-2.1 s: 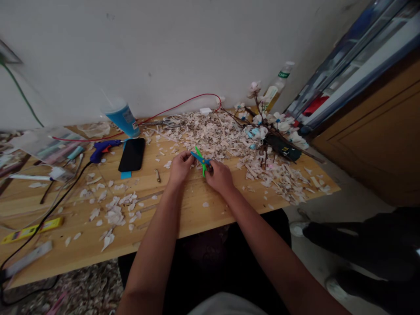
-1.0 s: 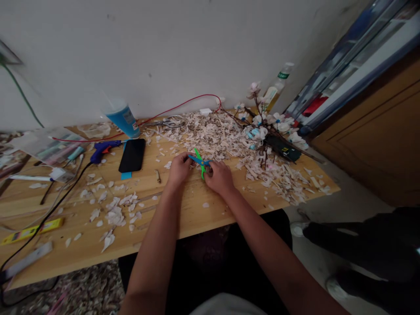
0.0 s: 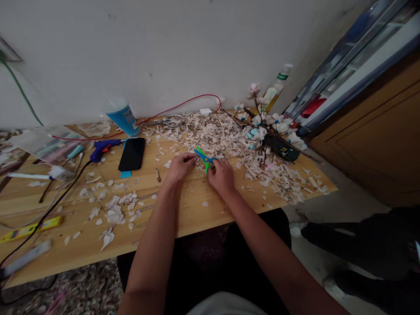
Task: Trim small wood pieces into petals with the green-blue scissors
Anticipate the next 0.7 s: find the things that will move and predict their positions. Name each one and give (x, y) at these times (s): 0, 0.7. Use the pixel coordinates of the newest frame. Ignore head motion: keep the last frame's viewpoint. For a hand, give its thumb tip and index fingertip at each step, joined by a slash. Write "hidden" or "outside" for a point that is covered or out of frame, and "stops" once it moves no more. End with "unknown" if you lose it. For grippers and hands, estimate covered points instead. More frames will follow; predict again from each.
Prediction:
green-blue scissors: (206, 160) (242, 270)
left hand: (197, 159)/(198, 158) (118, 201)/(113, 189)
right hand: (211, 168)/(211, 167) (248, 259)/(242, 258)

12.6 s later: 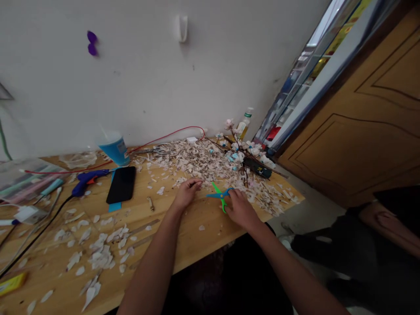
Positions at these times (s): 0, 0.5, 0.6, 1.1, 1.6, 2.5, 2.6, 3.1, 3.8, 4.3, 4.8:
small pale wood piece: (198, 183) (201, 188) (202, 188) (207, 185) (204, 184) (208, 186) (207, 186) (209, 188) (209, 188) (208, 188) (205, 186)
left hand: (202, 183)/(203, 183) (206, 186)/(203, 187) (205, 186)/(203, 188) (210, 192)/(209, 181) (211, 192)/(208, 176) (210, 189)/(209, 178) (210, 190)/(209, 179) (212, 192)/(208, 181) (213, 196)/(209, 183) (214, 197)/(209, 181) (209, 186)/(206, 187)
right hand: (226, 204)/(226, 196) (227, 203)/(228, 203) (227, 203)/(228, 203) (226, 201)/(228, 202) (226, 203)/(225, 203) (228, 206)/(232, 201) (228, 206)/(231, 201) (228, 207)/(232, 202) (226, 207)/(231, 203) (225, 204)/(227, 203) (224, 206)/(228, 206)

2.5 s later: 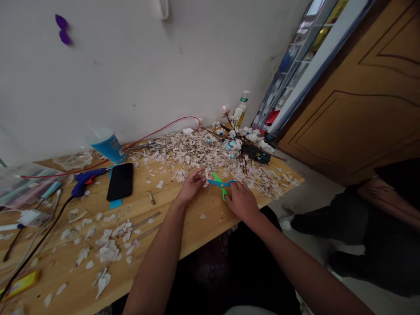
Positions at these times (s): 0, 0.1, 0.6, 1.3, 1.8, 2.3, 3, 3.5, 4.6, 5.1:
green-blue scissors: (222, 186) (222, 185) (222, 186) (221, 187) (218, 184) (222, 187) (224, 198) (225, 226) (247, 243) (263, 221)
small pale wood piece: (205, 176) (205, 177) (207, 178) (207, 178) (206, 178) (203, 177) (198, 176) (195, 172) (187, 171) (189, 173)
left hand: (207, 179)/(206, 168) (208, 180)/(206, 169) (209, 182)/(205, 171) (211, 185)/(207, 173) (212, 186)/(207, 171) (206, 176)/(204, 177) (201, 174)/(197, 174) (195, 170)/(193, 171) (189, 169)/(187, 166) (188, 168)/(189, 171)
right hand: (227, 194)/(230, 189) (227, 194)/(230, 189) (227, 195)/(231, 190) (225, 195)/(230, 190) (224, 192)/(226, 191) (223, 194)/(228, 193) (230, 206)/(232, 206) (233, 226)/(227, 223) (257, 245)/(248, 240) (267, 232)/(262, 223)

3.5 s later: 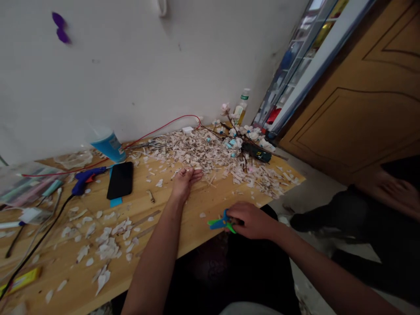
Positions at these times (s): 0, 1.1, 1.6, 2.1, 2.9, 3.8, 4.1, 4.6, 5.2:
green-blue scissors: (224, 224) (246, 241) (262, 219) (259, 217) (200, 169) stops
small pale wood piece: (194, 171) (186, 169) (188, 171) (184, 165) stops
left hand: (193, 168)/(192, 170) (188, 167)/(186, 164) (187, 166)/(188, 170) (186, 165)/(186, 165) stops
right hand: (231, 224)/(226, 221) (255, 243)/(247, 237) (266, 230)/(262, 221) (252, 221)/(248, 214) (208, 175)/(204, 168) stops

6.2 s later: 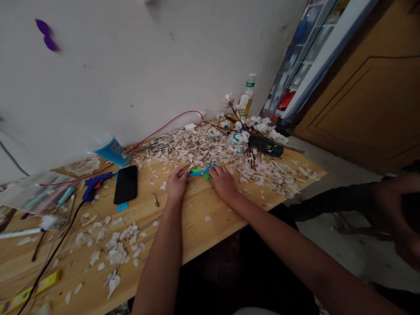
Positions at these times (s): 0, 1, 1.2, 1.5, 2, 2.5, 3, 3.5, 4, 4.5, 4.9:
green-blue scissors: (203, 173) (203, 173) (203, 173) (201, 176) (206, 170) (206, 173) (232, 194) (241, 266) (231, 290) (206, 175) (207, 175)
left hand: (191, 170)/(189, 165) (187, 171)/(188, 171) (190, 170)/(190, 170) (192, 170)/(192, 170) (184, 168)/(183, 168) (192, 174)/(192, 170) (188, 169)/(184, 165) (187, 171)/(185, 166) (184, 168)/(181, 164) (188, 169)/(184, 167) (188, 168)/(187, 169)
right hand: (211, 176)/(209, 171) (210, 177)/(209, 171) (210, 177)/(208, 172) (209, 178)/(206, 173) (211, 178)/(210, 170) (212, 178)/(210, 176) (235, 201)/(230, 201) (254, 275)/(246, 273) (244, 285)/(227, 267) (213, 183)/(212, 177) (214, 182)/(212, 176)

